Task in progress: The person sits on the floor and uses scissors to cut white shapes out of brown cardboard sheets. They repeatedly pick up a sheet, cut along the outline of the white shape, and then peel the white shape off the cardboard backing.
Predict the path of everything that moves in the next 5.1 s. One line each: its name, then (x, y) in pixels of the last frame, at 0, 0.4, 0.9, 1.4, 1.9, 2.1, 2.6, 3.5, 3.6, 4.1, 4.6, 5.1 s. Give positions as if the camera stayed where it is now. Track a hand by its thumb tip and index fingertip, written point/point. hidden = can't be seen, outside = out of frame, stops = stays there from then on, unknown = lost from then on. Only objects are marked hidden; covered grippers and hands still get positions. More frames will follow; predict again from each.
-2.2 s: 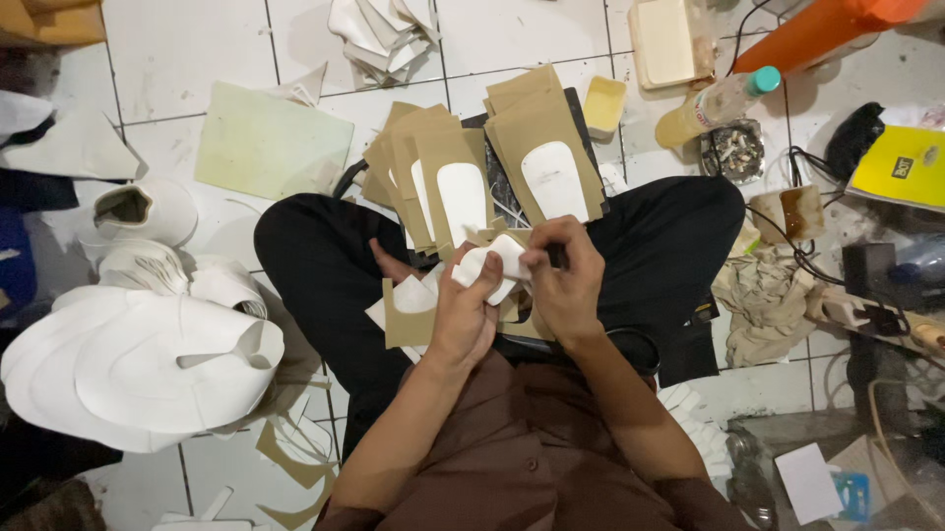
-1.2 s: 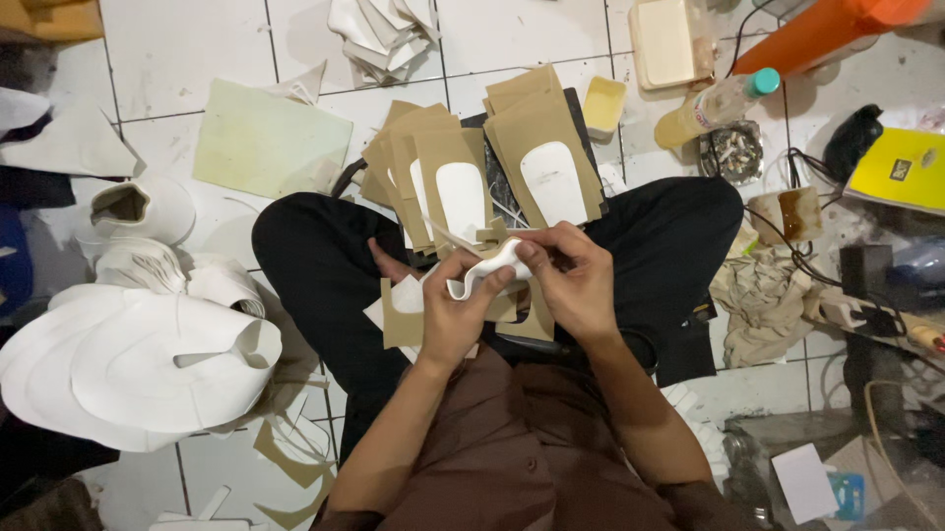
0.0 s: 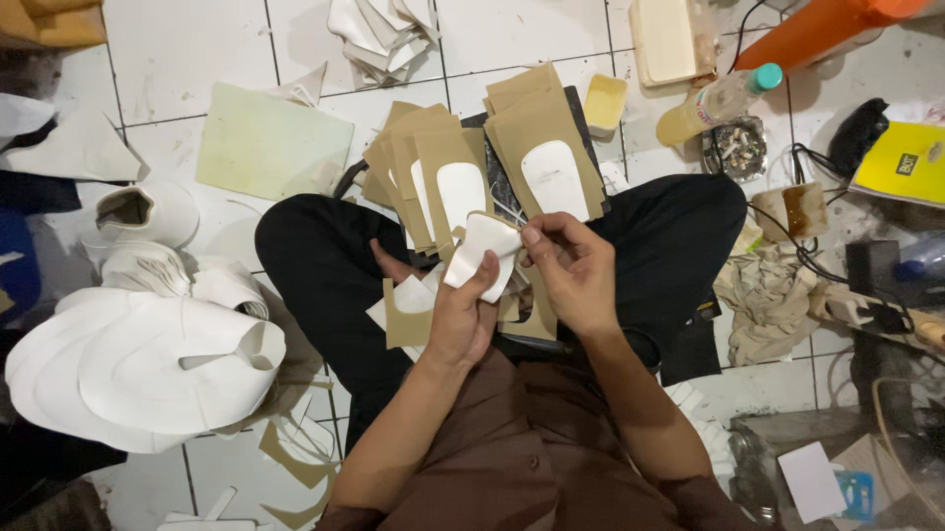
white shoe tongue piece with tan backing: (484, 255) (483, 261) (486, 258) (485, 257) (505, 275) (507, 267) (513, 287) (497, 274) (498, 274) (487, 262) (481, 223) (461, 205)
left hand: (503, 247)/(499, 228) (500, 258)/(484, 235) (507, 263)/(482, 248) (474, 249)/(458, 222) (520, 262)/(517, 249) (518, 249)/(507, 240) (513, 244)/(510, 240) (487, 261)/(479, 236) (481, 255)/(474, 236) (473, 220)/(476, 220) (472, 211)/(460, 171) (456, 191)/(457, 193)
right hand: (529, 229)/(526, 232) (516, 245)/(521, 235) (518, 245)/(524, 228) (525, 241)/(525, 235) (529, 244)/(527, 244) (535, 238)/(529, 239) (512, 249)/(534, 208) (524, 237)/(531, 236) (525, 227)/(529, 236) (516, 208)/(513, 221) (486, 210)/(510, 160) (485, 194)/(505, 165)

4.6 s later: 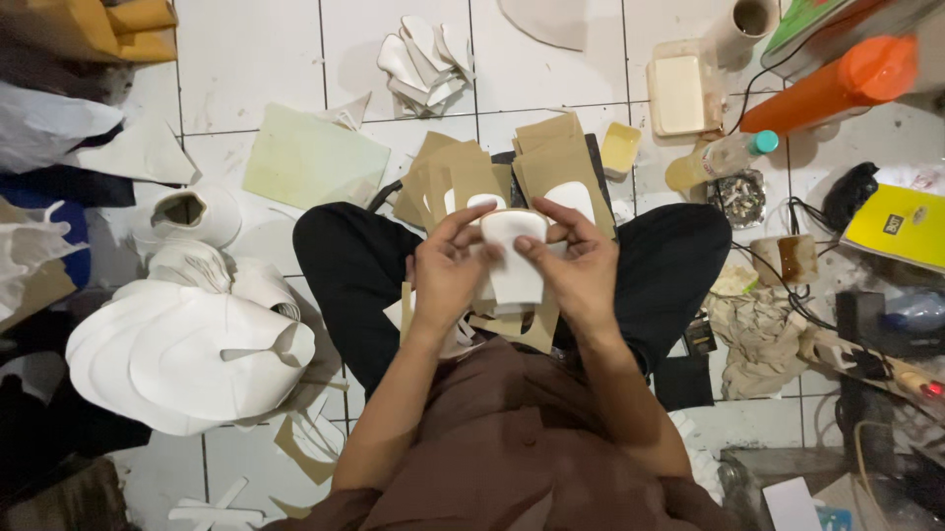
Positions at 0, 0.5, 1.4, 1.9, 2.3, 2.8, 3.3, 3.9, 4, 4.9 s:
white shoe tongue piece with tan backing: (514, 255) (498, 239) (490, 219) (500, 213) (506, 181) (468, 34) stops
brown cardboard sheet with white shape: (480, 192) (480, 192) (480, 192) (480, 192) (480, 192) (480, 192) (480, 192) (483, 192) (477, 161) (490, 146)
large black scissors: hidden hidden hidden hidden hidden hidden hidden (597, 361) (604, 364) (632, 178)
left hand: (502, 242)/(495, 207) (490, 223)/(490, 225) (483, 199)/(476, 195) (494, 219)/(482, 204) (520, 230)/(503, 209) (425, 84)/(396, 87) (499, 219)/(457, 176) (469, 196)/(449, 206) (433, 174)/(425, 173) (492, 226)/(469, 179)
right hand: (516, 243)/(540, 201) (515, 228)/(533, 204) (506, 209)/(514, 197) (509, 220)/(527, 189) (518, 206)/(537, 186) (584, 218)/(585, 210) (563, 230)/(594, 206) (605, 384)/(609, 359) (614, 381)/(623, 355) (526, 228)/(577, 191)

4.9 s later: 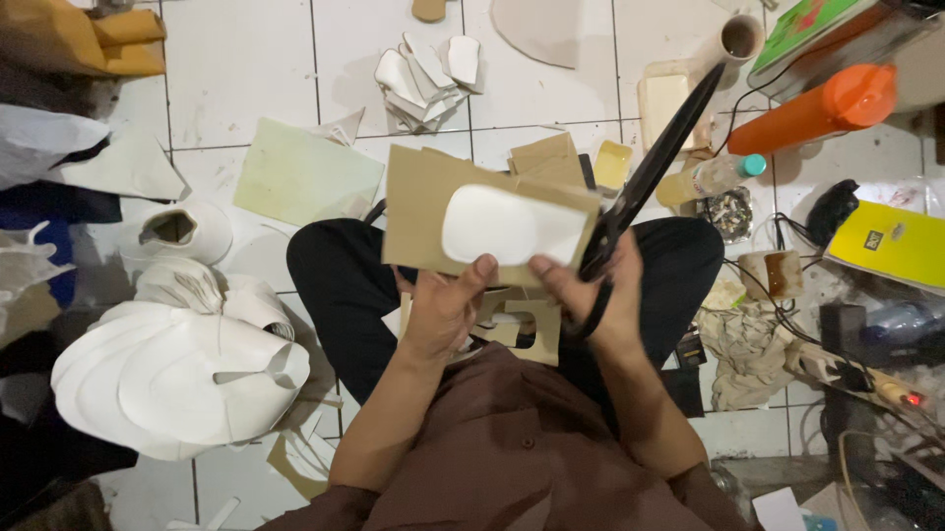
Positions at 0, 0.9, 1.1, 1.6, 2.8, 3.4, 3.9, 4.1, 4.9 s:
brown cardboard sheet with white shape: (502, 223) (501, 250) (493, 241) (431, 239) (461, 283) hidden hidden hidden (433, 262)
large black scissors: (628, 211) (581, 238) (592, 251) (553, 294) (533, 317) (535, 334) (542, 346) (541, 351) (534, 309)
left hand: (490, 256)/(467, 208) (507, 280)/(495, 247) (501, 263)/(469, 239) (446, 228)/(426, 194) (498, 257)/(488, 238) (487, 271)/(476, 266) (495, 298)/(461, 301) (486, 308)/(454, 301) (498, 243)/(438, 199)
right hand: (525, 260)/(574, 222) (532, 270)/(539, 266) (509, 288)/(562, 265) (542, 333)/(524, 294) (543, 378)/(515, 353) (555, 401)/(531, 377) (549, 401)/(519, 361) (567, 408)/(540, 385) (533, 367)/(506, 340)

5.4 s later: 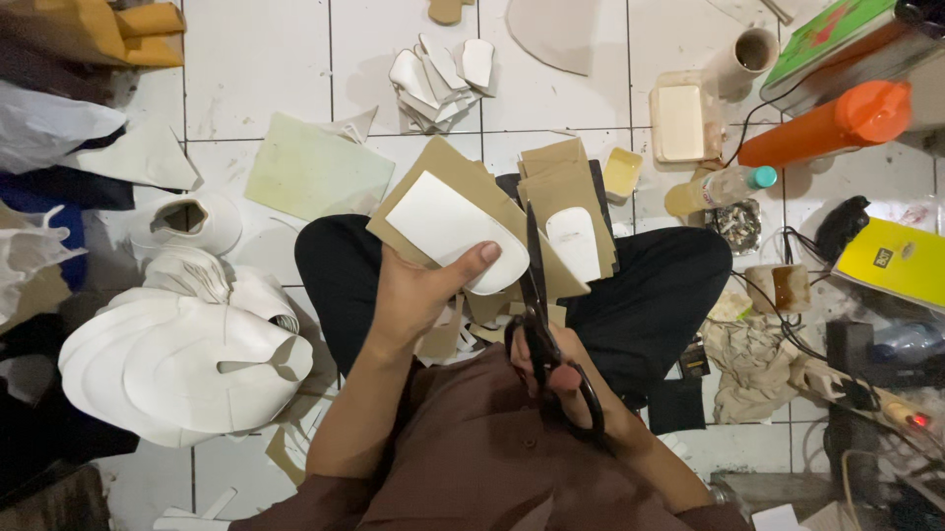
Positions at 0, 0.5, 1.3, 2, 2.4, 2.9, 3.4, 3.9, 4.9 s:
brown cardboard sheet with white shape: (453, 230) (453, 236) (437, 232) (455, 263) (512, 223) (518, 275) (519, 261) (513, 260) (489, 248)
large black scissors: (539, 322) (545, 339) (583, 367) hidden hidden (547, 353) stops
left hand: (508, 253)/(467, 191) (487, 260)/(476, 189) (456, 241)/(469, 194) (475, 296)/(466, 248) (490, 252)/(430, 187) (496, 292)/(494, 288) (526, 262)/(522, 273) (501, 263)/(505, 271) (504, 242)/(500, 232)
right hand: (568, 378)/(520, 359) (567, 399)/(559, 388) (587, 397)/(607, 371) (507, 352)/(525, 273) (526, 273)/(530, 260) (551, 253)/(559, 253) (557, 229)/(557, 253) (537, 217)/(534, 247) (523, 244)/(530, 234)

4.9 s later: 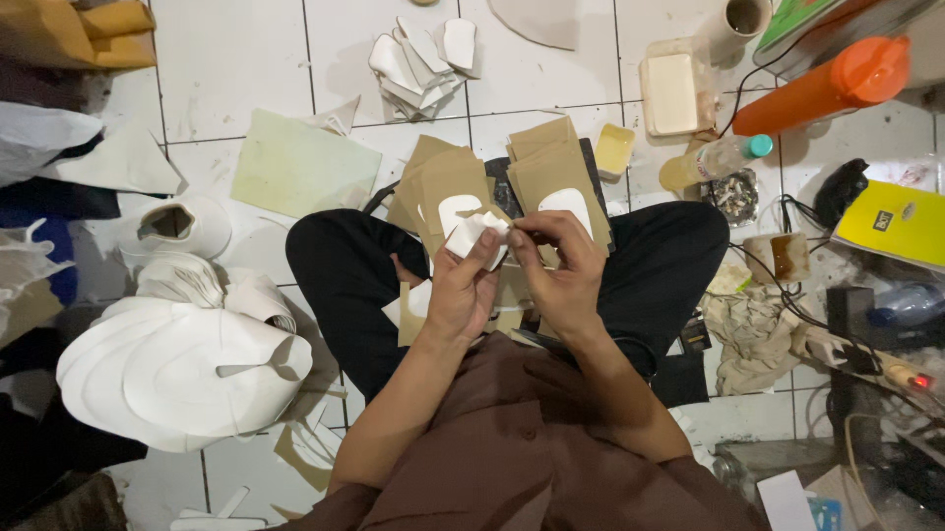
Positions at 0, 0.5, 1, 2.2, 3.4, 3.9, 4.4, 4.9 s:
brown cardboard sheet with white shape: (478, 237) (489, 253) (473, 252) (498, 248) (493, 249) (492, 243) (487, 245) (497, 244)
left hand: (493, 230)/(489, 220) (513, 262)/(501, 264) (504, 244)/(480, 260) (497, 246)/(485, 256) (502, 243)/(492, 234) (494, 231)/(489, 225) (490, 235)/(476, 234) (494, 234)/(478, 214)
right hand: (512, 232)/(519, 221) (536, 247)/(542, 227) (507, 248)/(503, 241) (529, 220)/(528, 231) (522, 232)/(527, 226) (545, 234)/(532, 239) (509, 241)/(521, 236) (511, 242)/(529, 231)

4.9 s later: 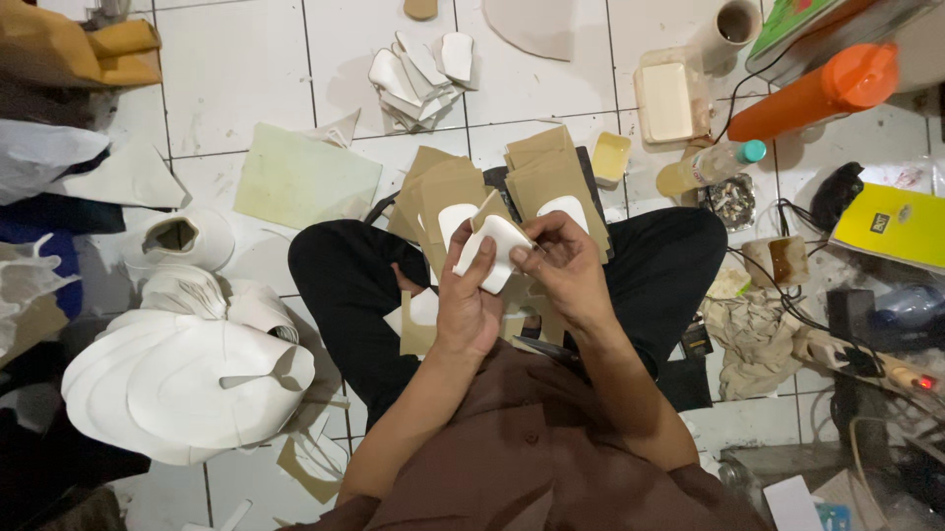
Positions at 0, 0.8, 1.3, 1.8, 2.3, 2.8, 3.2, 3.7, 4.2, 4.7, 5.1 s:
brown cardboard sheet with white shape: (495, 251) (504, 262) (504, 257) (503, 251) (507, 263) (513, 281) (491, 252) (501, 257) (496, 249) (502, 260) (492, 242)
left hand: (491, 241)/(476, 222) (503, 250)/(501, 241) (481, 233)/(481, 228) (487, 247)/(479, 248) (491, 248)/(489, 239) (500, 257)/(500, 259) (482, 230)/(471, 215) (500, 243)/(489, 231) (497, 228)/(491, 222) (502, 247)/(483, 202) (494, 253)/(478, 214)
right hand: (509, 249)/(526, 237) (510, 247)/(524, 240) (504, 256)/(523, 242) (516, 235)/(514, 236) (528, 229)/(525, 228) (527, 240)/(522, 251) (495, 247)/(516, 202) (506, 232)/(520, 221) (501, 225)/(504, 220) (508, 227)/(518, 225) (501, 235)/(516, 211)

